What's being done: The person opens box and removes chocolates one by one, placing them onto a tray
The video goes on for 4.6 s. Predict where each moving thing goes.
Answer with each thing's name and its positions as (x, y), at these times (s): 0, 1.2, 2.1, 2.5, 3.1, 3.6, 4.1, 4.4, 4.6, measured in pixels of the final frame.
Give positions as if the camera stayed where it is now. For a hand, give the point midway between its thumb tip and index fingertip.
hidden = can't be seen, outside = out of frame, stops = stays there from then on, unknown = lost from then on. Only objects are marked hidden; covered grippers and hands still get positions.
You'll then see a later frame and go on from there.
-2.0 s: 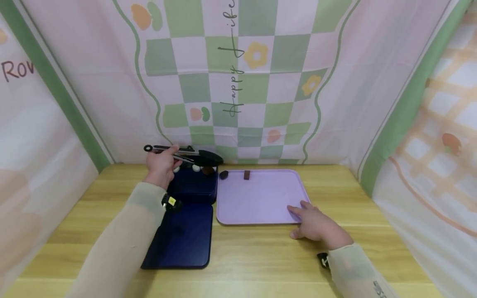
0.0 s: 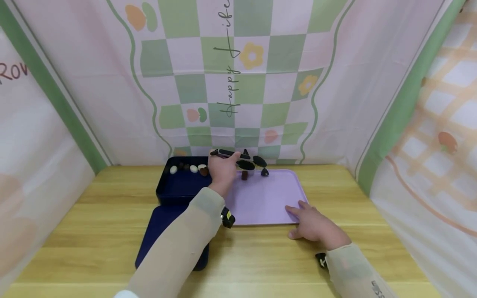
black kitchen tongs: (238, 158) (171, 139) (164, 152) (164, 154) (162, 155) (161, 159) (165, 158) (167, 158) (169, 158)
left hand: (242, 150) (174, 127) (172, 142) (171, 144) (168, 146) (166, 150) (171, 150) stops

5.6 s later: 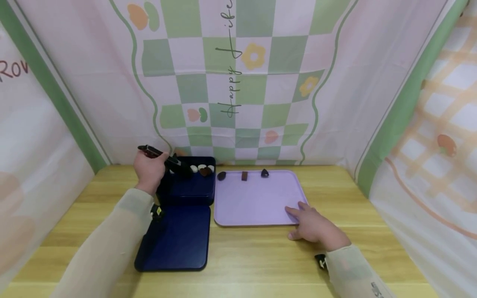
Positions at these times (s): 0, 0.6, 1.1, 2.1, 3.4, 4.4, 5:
black kitchen tongs: (165, 159) (160, 159) (168, 159) (252, 164) (271, 166) (235, 140) (188, 133)
left hand: (172, 151) (161, 150) (167, 151) (254, 156) (275, 159) (234, 131) (194, 123)

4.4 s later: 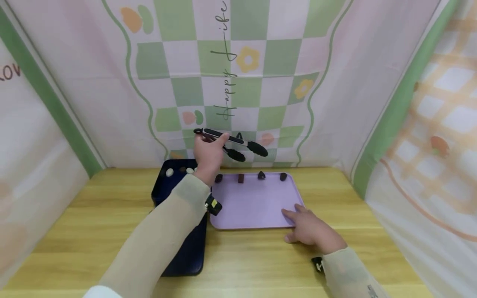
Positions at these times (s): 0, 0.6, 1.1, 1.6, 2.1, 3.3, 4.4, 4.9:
black kitchen tongs: (231, 142) (183, 135) (172, 146) (171, 153) (171, 153) (166, 158) (150, 158) (173, 154)
white oval chocolate: (170, 172) (170, 172) (170, 172) (170, 172) (174, 176) (180, 179) (181, 176) (206, 173)
left hand: (230, 133) (190, 126) (181, 135) (181, 144) (180, 149) (174, 151) (152, 147) (174, 142)

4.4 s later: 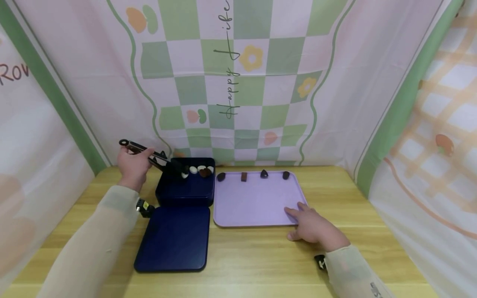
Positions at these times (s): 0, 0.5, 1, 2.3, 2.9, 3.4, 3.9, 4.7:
black kitchen tongs: (154, 156) (176, 152) (214, 160) (220, 164) (181, 152) (180, 157) (177, 157) (184, 160)
white oval chocolate: (185, 175) (209, 171) (224, 181) (222, 189) stops
left hand: (156, 145) (177, 141) (223, 151) (229, 152) (188, 143) (184, 148) (180, 148) (187, 150)

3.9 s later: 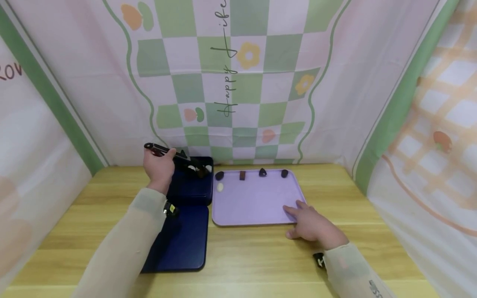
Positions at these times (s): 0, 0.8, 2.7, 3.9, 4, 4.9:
black kitchen tongs: (174, 156) (181, 159) (217, 165) (218, 166) (218, 166) (212, 165)
rounded brown chocolate: (201, 173) (204, 175) (243, 183) (242, 185) stops
left hand: (178, 147) (185, 149) (222, 155) (223, 156) (223, 156) (214, 154)

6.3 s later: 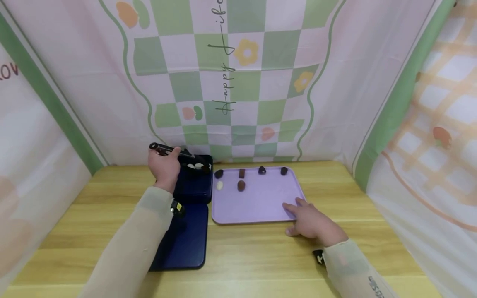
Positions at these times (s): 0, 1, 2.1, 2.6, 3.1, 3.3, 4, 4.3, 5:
black kitchen tongs: (179, 155) (177, 158) (181, 150) (211, 154) (240, 165) (243, 167) (243, 167) (243, 167) (193, 142)
oval brown chocolate: (205, 170) (205, 171) (220, 154) (245, 166) (265, 182) stops
left hand: (182, 147) (178, 147) (176, 141) (209, 142) (244, 153) (248, 156) (249, 155) (248, 155) (196, 135)

